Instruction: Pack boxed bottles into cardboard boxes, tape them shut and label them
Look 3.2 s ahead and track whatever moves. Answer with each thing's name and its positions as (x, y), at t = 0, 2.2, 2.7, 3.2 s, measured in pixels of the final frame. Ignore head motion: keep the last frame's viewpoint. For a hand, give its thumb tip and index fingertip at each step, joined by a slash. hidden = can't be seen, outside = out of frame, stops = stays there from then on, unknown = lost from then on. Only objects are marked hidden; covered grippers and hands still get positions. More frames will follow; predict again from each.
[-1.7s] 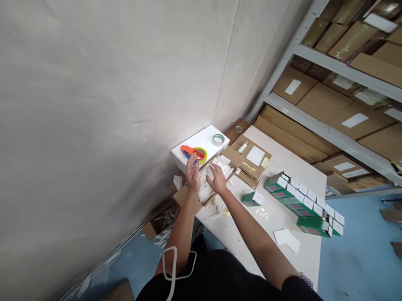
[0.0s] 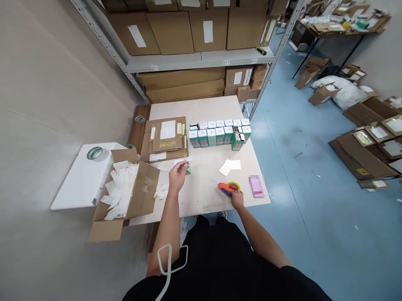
flattened cardboard box with white label: (168, 134) (166, 135) (166, 134) (160, 117)
left hand: (187, 164)/(188, 163) (159, 150)/(158, 149) (156, 147)/(156, 148) (139, 132)/(145, 133)
right hand: (231, 193)/(229, 191) (174, 156)/(174, 149) (171, 153)/(173, 147) (168, 128)/(171, 130)

